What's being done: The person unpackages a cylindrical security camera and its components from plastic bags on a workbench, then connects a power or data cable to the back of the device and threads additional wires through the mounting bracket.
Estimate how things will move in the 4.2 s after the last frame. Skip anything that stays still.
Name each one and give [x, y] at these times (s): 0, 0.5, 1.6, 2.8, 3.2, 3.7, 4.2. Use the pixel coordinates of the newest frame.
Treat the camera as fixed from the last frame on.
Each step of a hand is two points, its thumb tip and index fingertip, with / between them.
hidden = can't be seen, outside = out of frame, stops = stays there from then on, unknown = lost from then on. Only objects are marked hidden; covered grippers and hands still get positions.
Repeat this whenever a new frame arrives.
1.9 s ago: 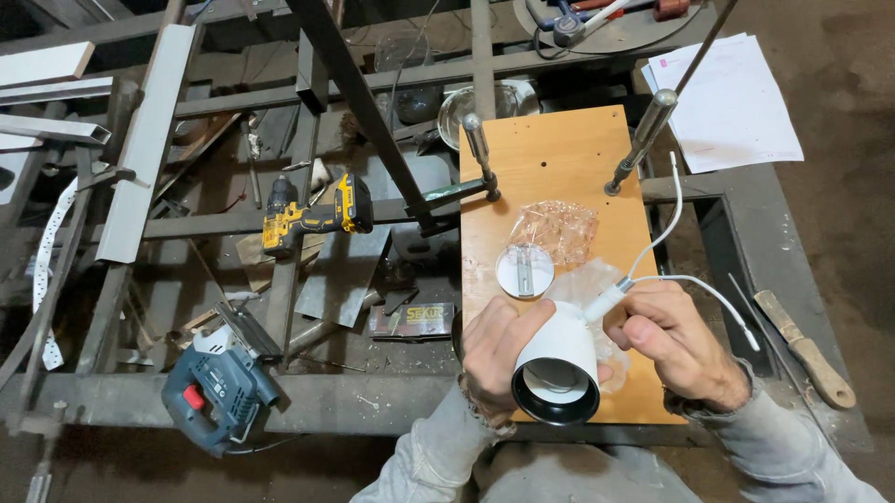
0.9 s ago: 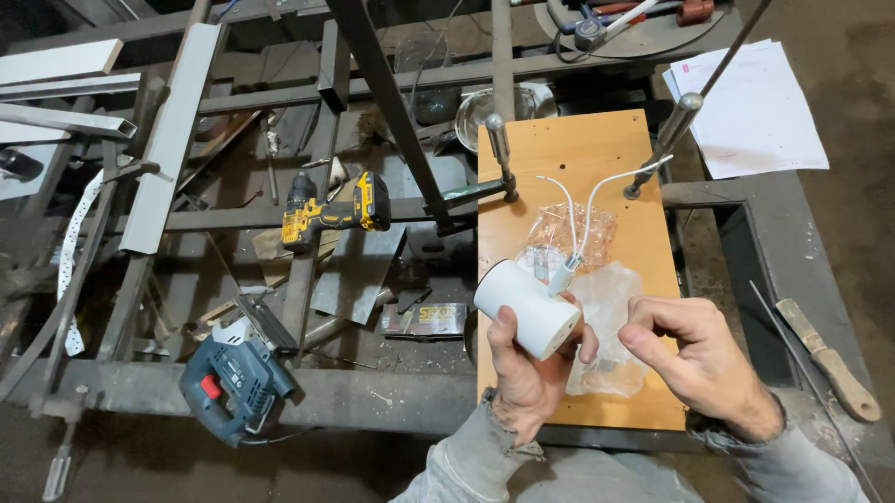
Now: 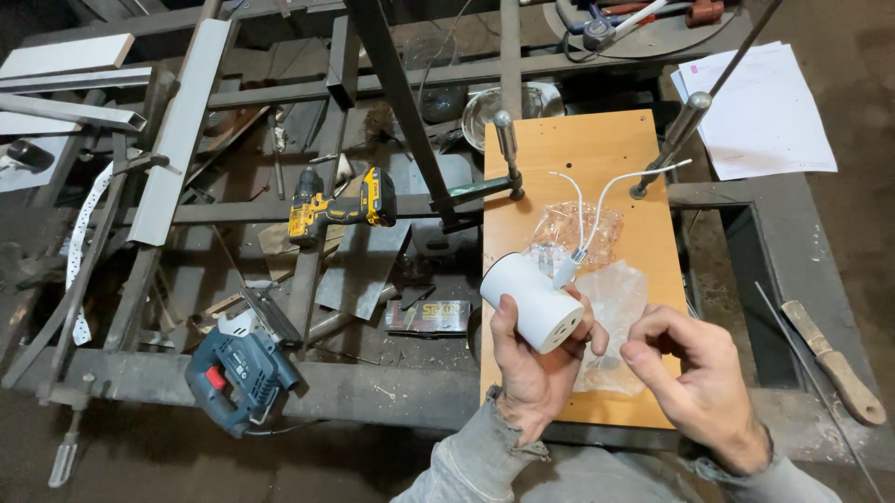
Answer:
white cylindrical fixture with wires: [533, 302] [535, 301] [550, 314] [513, 338] [514, 340] [508, 344] [509, 347]
left hand: [499, 297]/[569, 293] [499, 296]/[562, 282] [507, 307]/[604, 270] [499, 346]/[541, 319] [502, 350]/[541, 324] [498, 357]/[538, 326] [501, 360]/[536, 327]
right hand: [627, 349]/[636, 355] [613, 369]/[622, 367] [597, 349]/[602, 317] [695, 262]/[691, 246] [677, 266]/[672, 250] stops

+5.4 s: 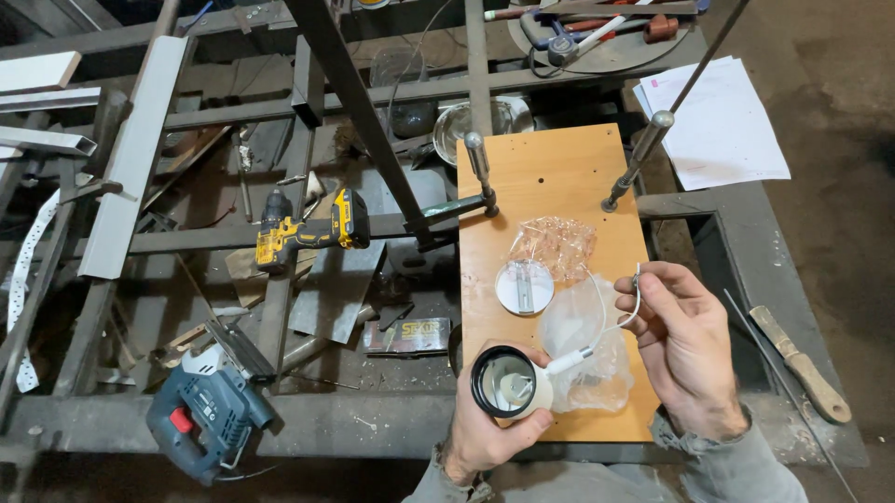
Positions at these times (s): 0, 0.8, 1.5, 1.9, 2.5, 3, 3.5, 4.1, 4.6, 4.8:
white cylindrical fixture with wires: [513, 383] [520, 389] [544, 417] [536, 409] [531, 411] [525, 407] [526, 406] [528, 408] [515, 424] [511, 426]
small metal nut: [636, 281] [637, 292] [619, 294] [620, 300] [640, 311] [636, 309] [641, 311] [643, 312] stops
left hand: [543, 416]/[536, 366] [557, 418]/[539, 363] [575, 449]/[559, 376] [567, 436]/[553, 370] [556, 438]/[545, 371] [555, 431]/[539, 367] [558, 426]/[541, 364] [562, 428]/[544, 368] [558, 456]/[542, 394] [548, 460]/[533, 394]
right hand: [653, 281]/[643, 270] [652, 300]/[649, 286] [626, 311]/[628, 289] [624, 322]/[626, 293] [638, 326]/[645, 308] [654, 334]/[648, 302] [655, 326]/[648, 307] [659, 321]/[651, 306] [660, 310]/[659, 306] [657, 310]/[659, 306]

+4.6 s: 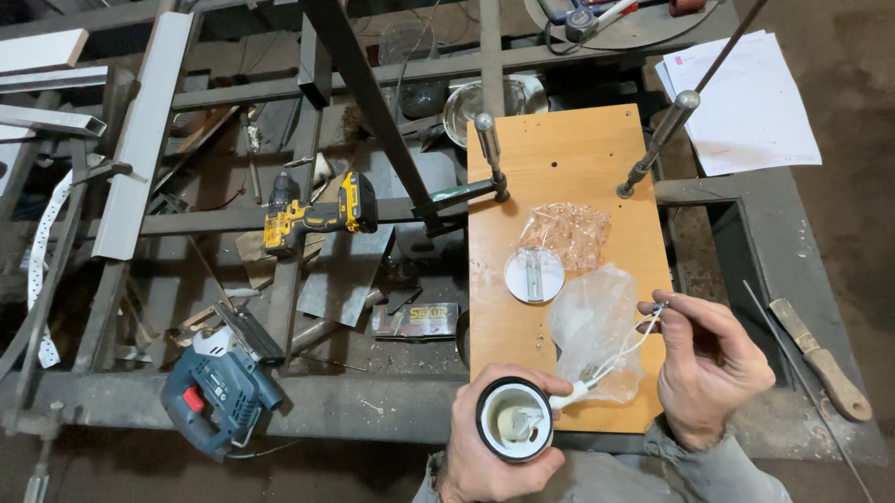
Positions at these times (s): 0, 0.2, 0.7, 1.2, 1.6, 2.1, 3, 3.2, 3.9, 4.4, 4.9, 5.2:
white cylindrical fixture with wires: [515, 419] [511, 421] [502, 416] [490, 416] [489, 415] [491, 411] [482, 409] [478, 406] [478, 396] [482, 373] [507, 355] [503, 350]
small metal nut: [660, 306] [658, 307] [660, 307] [650, 310] [650, 311] [645, 306] [652, 308] [663, 317] [655, 324] [652, 327] [639, 323] [582, 329]
left hand: [557, 452]/[543, 389] [546, 456]/[534, 389] [532, 448]/[527, 380] [516, 447]/[512, 380] [518, 446]/[511, 381] [525, 437]/[516, 378] [512, 435]/[503, 373] [505, 432]/[498, 369] [500, 424]/[502, 359] [490, 403]/[509, 341] [496, 381]/[535, 327] [496, 379]/[530, 314]
right hand: [669, 305]/[668, 300] [666, 305]/[668, 301] [667, 315]/[668, 303] [651, 323]/[660, 305] [660, 322]/[663, 308] [667, 325]/[662, 304] [668, 320]/[665, 289] [683, 317]/[668, 297] [680, 320]/[669, 300] [687, 329]/[680, 308] [710, 308]/[696, 290] [702, 280]/[697, 245]

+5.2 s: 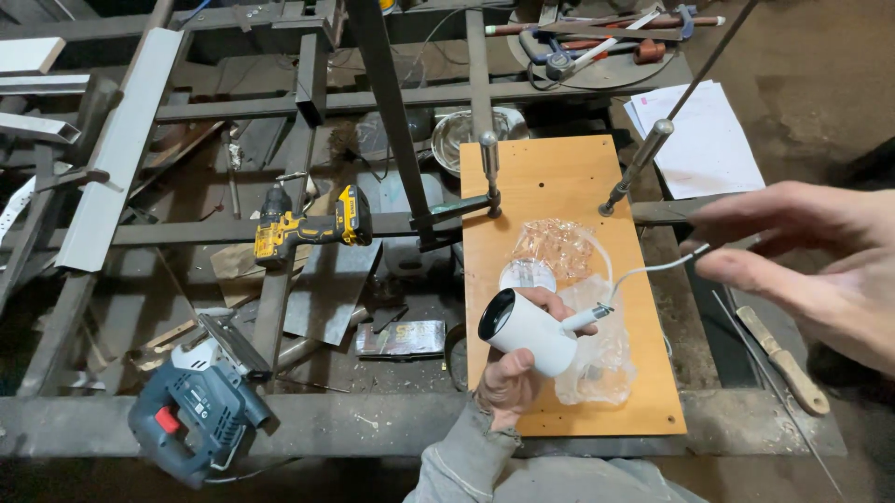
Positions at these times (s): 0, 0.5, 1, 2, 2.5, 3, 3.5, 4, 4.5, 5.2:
white cylindrical fixture with wires: [529, 333] [524, 323] [529, 328] [539, 338] [538, 334] [535, 325] [528, 320] [523, 315] [520, 315] [442, 340]
small metal nut: [603, 310] [604, 301] [616, 312] [636, 327] [633, 334] [630, 323] [626, 317] [620, 307] [616, 306] [493, 297]
left hand: [526, 357]/[550, 302] [521, 348]/[541, 287] [529, 356]/[550, 300] [527, 335]/[555, 307] [526, 331]/[554, 305] [524, 315]/[550, 299] [515, 317]/[543, 293] [509, 314]/[540, 293] [505, 314]/[542, 300] [426, 356]/[439, 309]
right hand: [707, 263]/[699, 235] [633, 303]/[605, 286] [627, 329]/[612, 302] [640, 347]/[631, 324] [627, 345]/[636, 348] [634, 346]/[628, 317] [627, 381]/[629, 347] [707, 361]/[654, 359] [738, 319]/[668, 370] [532, 391]/[519, 364]

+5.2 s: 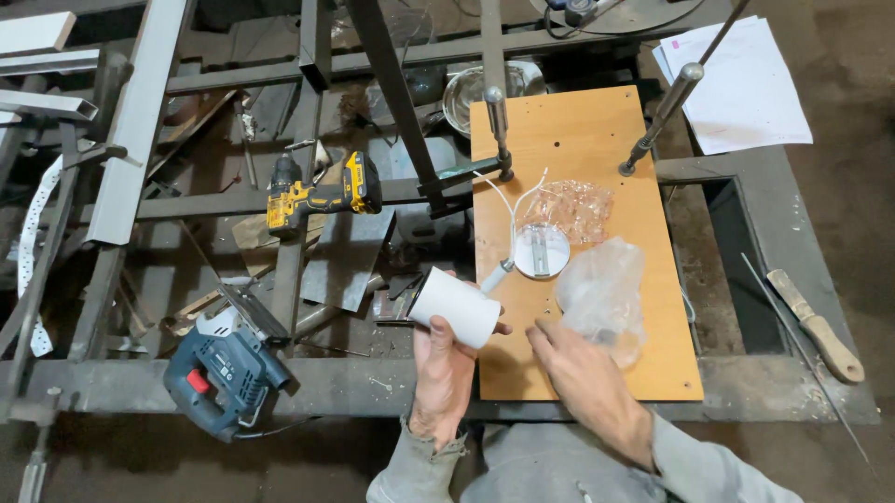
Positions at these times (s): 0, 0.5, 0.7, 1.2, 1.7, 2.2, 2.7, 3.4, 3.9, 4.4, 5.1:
white cylindrical fixture with wires: [454, 307] [443, 325] [439, 324] [432, 328] [464, 312] [462, 308] [461, 309] [460, 313] [553, 307] [627, 311] [626, 314]
translucent white plastic bag: [603, 299] [603, 299] [603, 299] [603, 299] [603, 299] [603, 299] [603, 299] [603, 299] [678, 255] [713, 259] [738, 284]
round white mounting base with metal bracket: [540, 250] [540, 250] [540, 250] [548, 251] [542, 248] [558, 249] [559, 249] [560, 238] stops
small metal nut: [506, 264] [498, 288] [495, 290] [491, 295] [512, 279] [509, 275] [511, 275] [510, 285] [624, 287] [698, 267] [683, 258]
left hand: [436, 324]/[452, 277] [420, 341]/[440, 290] [417, 340]/[440, 291] [409, 340]/[436, 293] [454, 320]/[458, 289] [451, 312]/[458, 285] [449, 313]/[456, 283] [441, 312]/[460, 282] [548, 318]/[544, 275] [664, 346]/[614, 281] [664, 335]/[609, 284]
right hand: [550, 359]/[537, 332] [558, 335]/[557, 329] [551, 335]/[556, 333] [569, 255]/[571, 245] [558, 268]/[562, 254] [550, 279]/[553, 270] [552, 285]/[554, 276] [632, 292]/[669, 230] [655, 259]/[671, 226] [659, 261]/[669, 239] [679, 302]/[664, 276]

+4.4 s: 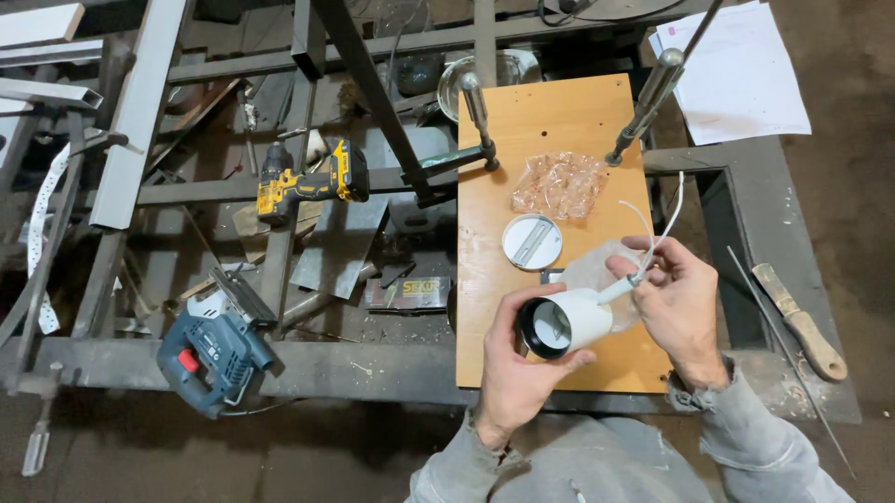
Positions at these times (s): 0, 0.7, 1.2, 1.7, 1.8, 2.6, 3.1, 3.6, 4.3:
white cylindrical fixture with wires: [565, 323] [566, 325] [564, 329] [587, 338] [594, 343] [655, 347] [635, 340] [615, 320] [577, 300]
translucent white plastic bag: [606, 279] [627, 303] [615, 295] [562, 281] [559, 288] [602, 330] [585, 301] [638, 304] [632, 276]
small metal nut: [633, 279] [622, 269] [615, 261] [646, 274] [655, 282] [690, 274] [667, 273] [664, 265] hidden
left hand: [598, 358]/[555, 292] [604, 347]/[549, 296] [602, 347]/[544, 305] [626, 367]/[562, 310] [619, 372]/[569, 322] [583, 327]/[577, 325] [607, 332]/[599, 317] [586, 324]/[581, 309] [565, 305]/[559, 297]
right hand: [612, 269]/[624, 246] [630, 311]/[620, 284] [644, 291]/[648, 274] [646, 351]/[617, 297] [636, 377]/[609, 304] [696, 371]/[647, 316] [651, 356]/[640, 300] [682, 320]/[682, 297] [731, 292]/[743, 284]

